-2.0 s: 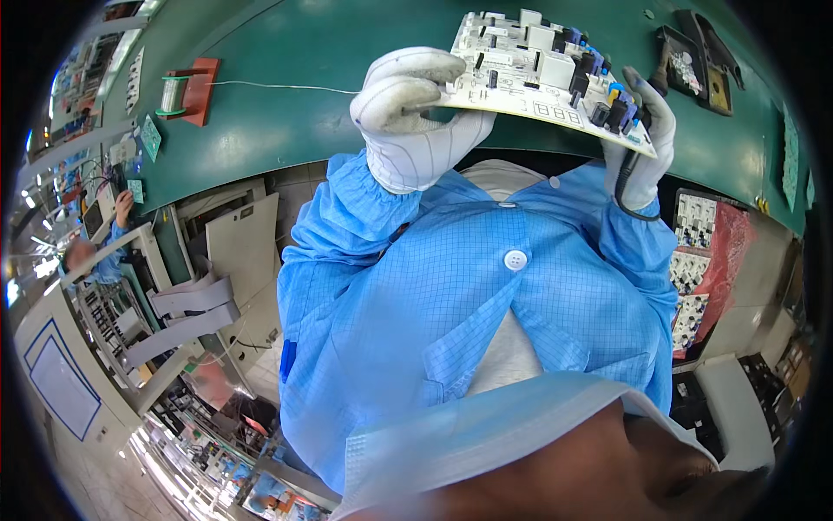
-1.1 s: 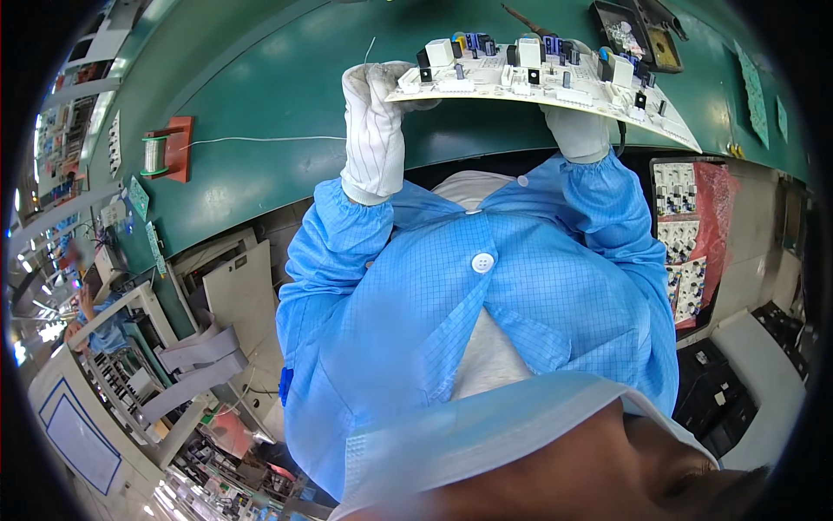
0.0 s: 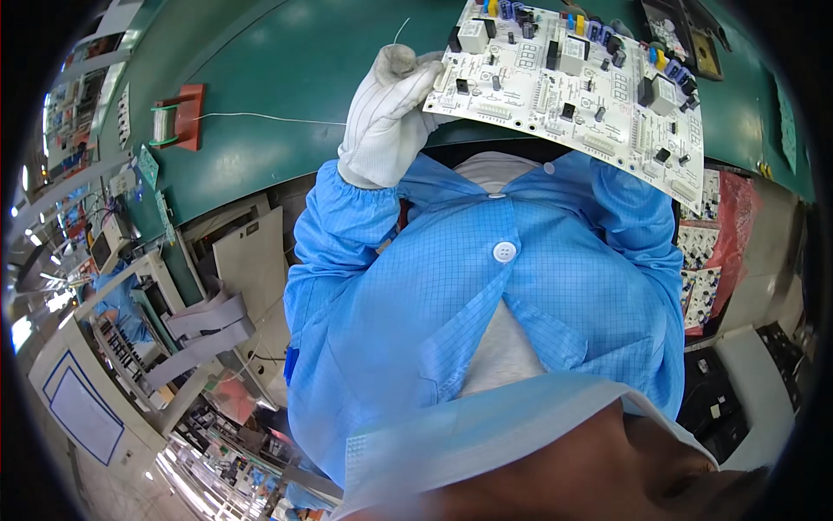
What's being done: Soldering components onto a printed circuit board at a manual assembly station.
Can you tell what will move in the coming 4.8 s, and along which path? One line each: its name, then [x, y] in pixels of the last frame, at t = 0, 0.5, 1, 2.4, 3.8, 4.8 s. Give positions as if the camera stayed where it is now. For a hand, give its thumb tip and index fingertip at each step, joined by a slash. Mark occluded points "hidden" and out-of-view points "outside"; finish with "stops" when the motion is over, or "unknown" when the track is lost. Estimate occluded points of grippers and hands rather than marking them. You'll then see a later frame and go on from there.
three-section circuit board panel: [570, 94] [377, 119] outside [205, 4] stops
small single circuit board: hidden hidden hidden [411, 52] [467, 50] [469, 53]
soldering iron: [567, 22] [568, 59] [578, 55] [604, 68] [559, 67] [534, 86]
solder wire strand: [276, 119] [199, 153] [304, 34] [255, 151] [262, 154] [272, 149]
left hand: [424, 75]/[411, 59] [235, 181]/[237, 166] [195, 3]/[196, 4] [361, 65]/[370, 69] [415, 99]/[406, 93] [436, 108]/[424, 104]
right hand: [616, 91]/[588, 60] [550, 76]/[548, 47] [563, 73]/[563, 51] [582, 82]/[586, 63] [570, 79]/[568, 53] [559, 113]/[543, 81]

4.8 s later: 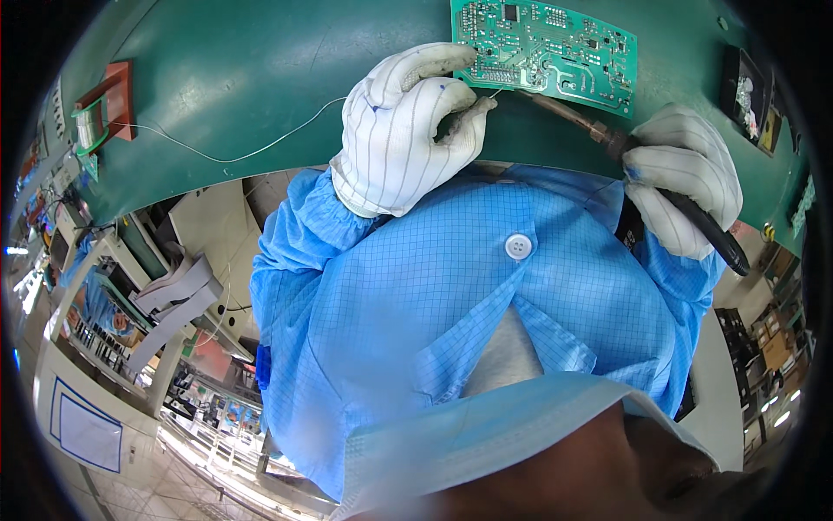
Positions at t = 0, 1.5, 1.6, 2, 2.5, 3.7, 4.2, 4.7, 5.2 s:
three-section circuit board panel: hidden hidden hidden hidden [775, 150] [595, 71] [509, 50] [513, 55] [513, 55]
soldering iron: [625, 147] [791, 225] [787, 211] [791, 256] [805, 284] [794, 220] [662, 120] [757, 165] [736, 145]
solder wire strand: [237, 159] hidden hidden hidden [202, 15] [168, 189] [207, 218] [266, 134] [287, 34]
right hand: [638, 191]/[642, 157] [805, 226]/[803, 232] [797, 217]/[795, 224] unknown

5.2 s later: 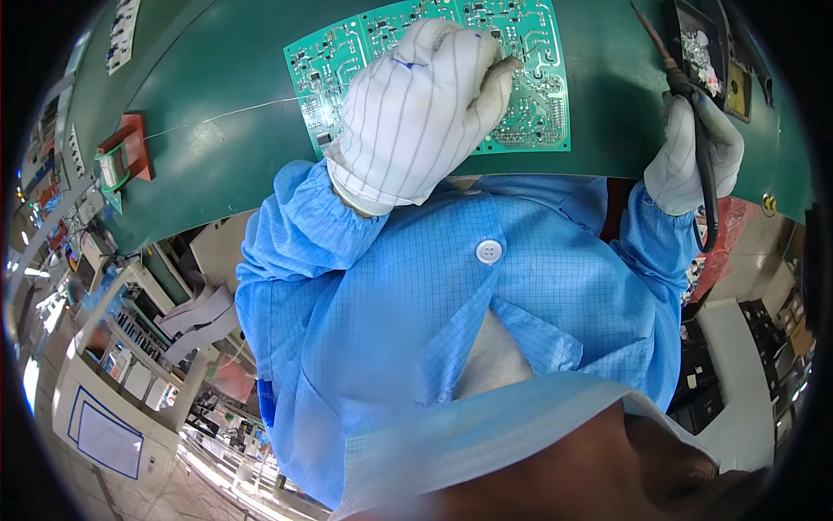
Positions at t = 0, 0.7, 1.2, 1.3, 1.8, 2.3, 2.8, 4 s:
soldering iron: [682, 91] [651, 114] [654, 106] [654, 106] [651, 102] [664, 111] [661, 114] [675, 95]
solder wire strand: [228, 112] [275, 87] [279, 86] [279, 85] [280, 89] [283, 88] [281, 94] [260, 122]
left hand: [507, 54]/[500, 43] [511, 76]/[503, 59] [510, 69]/[505, 57] [509, 69]/[504, 57] [514, 71]/[502, 60] [514, 67]/[507, 53] [510, 75]/[505, 61] [486, 118]/[481, 116]
right hand: [675, 101]/[693, 103] [651, 145]/[669, 125] [654, 146]/[661, 130] [656, 147]/[662, 128] [656, 149]/[663, 124] [672, 136]/[683, 112] [665, 134]/[682, 116] [676, 116]/[695, 105]

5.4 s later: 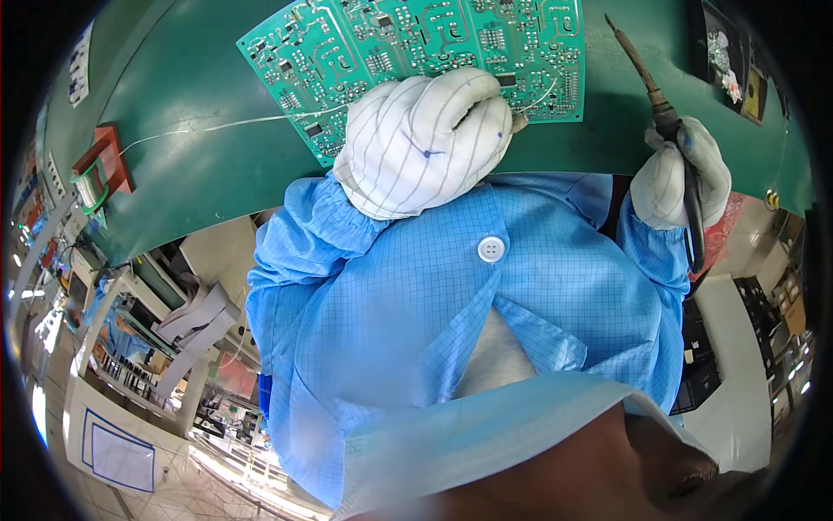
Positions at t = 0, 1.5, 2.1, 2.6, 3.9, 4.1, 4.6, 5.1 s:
three-section circuit board panel: [423, 55] [414, 72] [419, 70] [419, 70] [417, 76] stops
soldering iron: [668, 121] [638, 164] [656, 142] [694, 134] [569, 102] [565, 96] [593, 101] [732, 114]
solder wire strand: [241, 122] [244, 148] [248, 152] [245, 207] [227, 233] [229, 234] [229, 236] [224, 242]
left hand: [487, 116]/[494, 105] [457, 149]/[460, 137] [464, 201]/[467, 183] [451, 204]/[462, 194] [413, 148]/[406, 141] [415, 150]/[407, 142] [400, 153]/[399, 153] [392, 166]/[388, 169]
right hand: [670, 142]/[691, 134] [641, 187]/[658, 176] [662, 163]/[677, 148] [703, 158]/[711, 144] [610, 143]/[595, 109] [605, 132]/[588, 97] [620, 140]/[609, 106] [730, 132]/[736, 128]

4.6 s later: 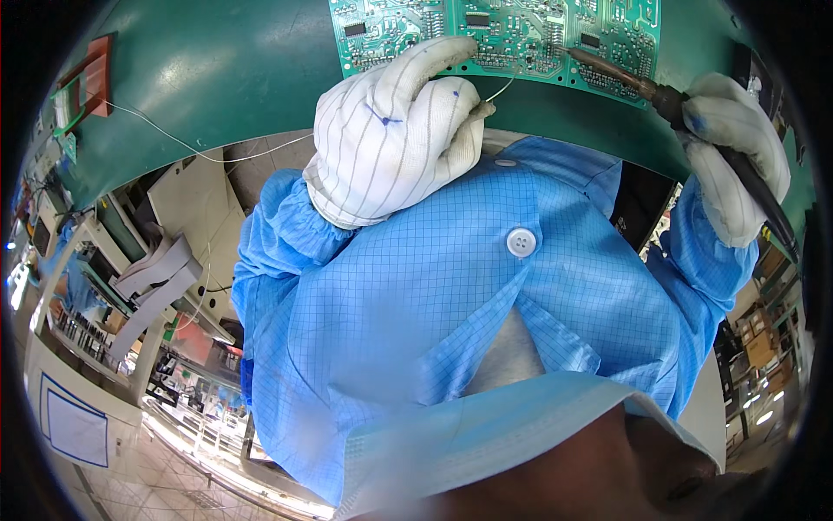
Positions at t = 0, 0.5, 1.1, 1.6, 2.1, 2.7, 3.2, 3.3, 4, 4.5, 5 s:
three-section circuit board panel: [501, 22] [504, 22] [515, 22] [508, 22] [528, 27] [572, 50] [567, 54] [566, 54] stops
soldering iron: [673, 106] [759, 156] [718, 117] [709, 110] [704, 77] [670, 177] [636, 170] [636, 170] [748, 185] [709, 115] [705, 93]
solder wire strand: [215, 160] [206, 169] [194, 172] [178, 161] [164, 147] [229, 110] [235, 115] [235, 115] [229, 115] [228, 103] [250, 60]
left hand: [451, 100]/[456, 97] [439, 111]/[440, 111] [442, 102]/[433, 94] [350, 25]/[324, 14] [362, 14]/[335, 2] [513, 87]/[518, 70] [516, 92]/[526, 75] [516, 92]/[525, 76] [509, 91]/[514, 79] [539, 67]/[546, 46] [561, 24]/[580, 7]
right hand: [687, 148]/[689, 115] [755, 170]/[760, 168] [723, 138]/[729, 130] [718, 133]/[729, 118] [669, 86]/[686, 76] [665, 186]/[692, 178] [630, 183]/[657, 176] [628, 183]/[655, 175] [742, 199]/[753, 201] [720, 146]/[730, 127] [715, 130]/[721, 105]

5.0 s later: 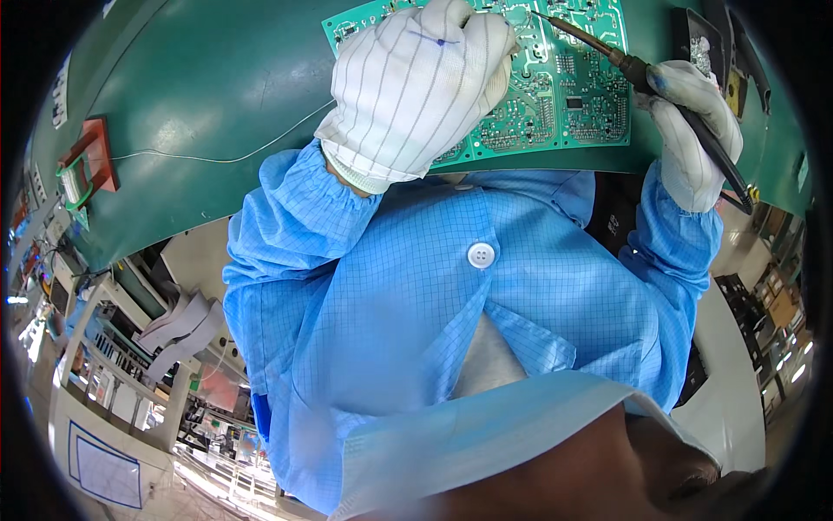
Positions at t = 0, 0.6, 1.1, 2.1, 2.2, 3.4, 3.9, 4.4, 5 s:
three-section circuit board panel: [492, 76] [492, 76] [492, 76] [492, 76] [492, 76] [550, 70] [546, 65] stops
soldering iron: [640, 74] [636, 69] [633, 64] [641, 58] [638, 57] [734, 143] [729, 115] [614, 65] [616, 59]
solder wire strand: [228, 160] [231, 156] [229, 156] [233, 136] [229, 144] [205, 191] [200, 183] [214, 168] [220, 162]
left hand: [475, 60]/[483, 40] [498, 40]/[500, 26] [477, 55]/[488, 32] [556, 11]/[541, 1] [513, 31]/[504, 21] [449, 94]/[407, 80] [422, 72]/[400, 68] [479, 48]/[455, 40] [483, 45]/[460, 37]
right hand: [659, 109]/[658, 81] [655, 107]/[649, 92] [659, 107]/[650, 81] [662, 86]/[661, 58] [657, 85]/[658, 57] [730, 152]/[737, 142] [728, 136]/[734, 119] [641, 105]/[633, 72] [648, 98]/[638, 64]

